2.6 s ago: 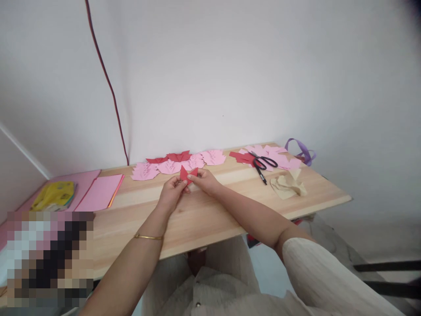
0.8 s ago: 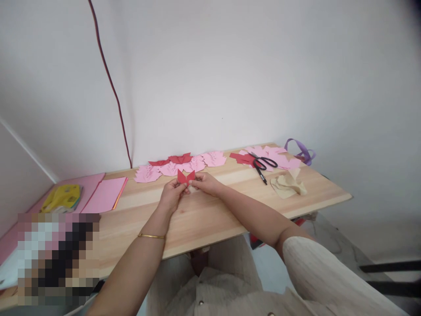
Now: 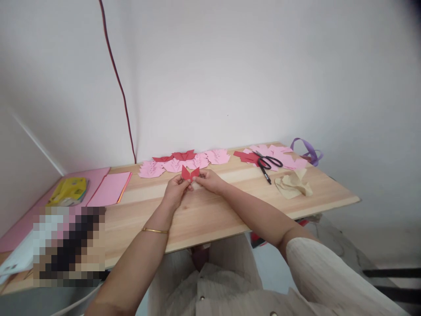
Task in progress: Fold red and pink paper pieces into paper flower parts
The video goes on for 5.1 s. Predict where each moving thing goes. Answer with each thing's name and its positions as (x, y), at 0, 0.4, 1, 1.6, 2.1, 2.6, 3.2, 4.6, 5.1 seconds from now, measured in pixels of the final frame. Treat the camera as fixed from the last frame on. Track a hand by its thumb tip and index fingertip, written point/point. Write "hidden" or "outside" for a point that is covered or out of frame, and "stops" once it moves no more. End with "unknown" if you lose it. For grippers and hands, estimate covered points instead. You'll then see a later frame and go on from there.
red folded paper piece: (189, 174) (194, 176) (195, 175) (200, 180) (196, 176) (191, 175) (189, 176) (196, 172) (190, 172)
right hand: (193, 179)/(192, 180) (192, 181)/(195, 181) (192, 180)/(193, 180) (194, 182)/(195, 180) (197, 169)/(195, 177) (193, 179)/(193, 178) (194, 174)/(196, 183) (195, 176)/(197, 175) (195, 179)/(195, 169)

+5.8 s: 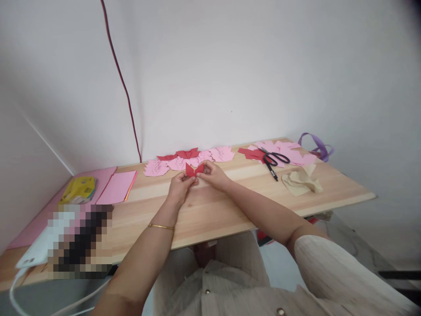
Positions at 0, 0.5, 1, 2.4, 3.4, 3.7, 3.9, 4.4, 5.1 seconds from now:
right hand: (198, 174)/(199, 168) (197, 175)/(196, 174) (196, 178)/(197, 178) (197, 178)/(198, 177) (204, 164)/(205, 167) (200, 168)/(205, 174) (209, 158)/(211, 163) (199, 173)/(198, 174) (197, 176)/(197, 175)

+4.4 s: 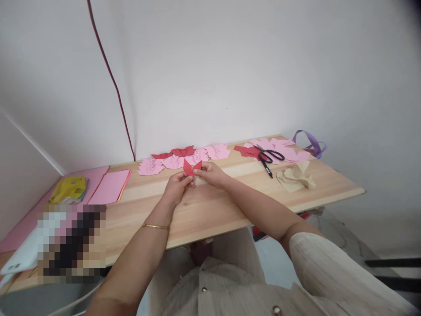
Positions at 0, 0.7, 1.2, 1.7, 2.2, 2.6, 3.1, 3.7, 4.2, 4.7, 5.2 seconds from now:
left hand: (194, 178)/(194, 177) (193, 176)/(193, 176) (192, 175)/(194, 179) (187, 171)/(190, 175) (192, 176)/(191, 178) (194, 177)/(191, 181) (191, 175)/(189, 179) (196, 179)/(193, 180) (192, 177)/(191, 176) stops

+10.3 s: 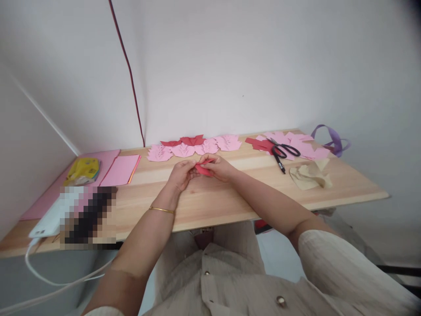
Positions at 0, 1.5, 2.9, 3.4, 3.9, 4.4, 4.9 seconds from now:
red folded paper piece: (203, 170) (206, 162) (204, 161) stops
left hand: (196, 161)/(196, 164) (203, 167)/(199, 171) (201, 165)/(200, 166) (202, 169)/(204, 168) stops
right hand: (201, 166)/(202, 162) (202, 166)/(202, 165) (211, 150)/(207, 153) (206, 164)/(206, 162) (201, 166)/(202, 166) (202, 163)/(204, 165) (204, 159)/(204, 165)

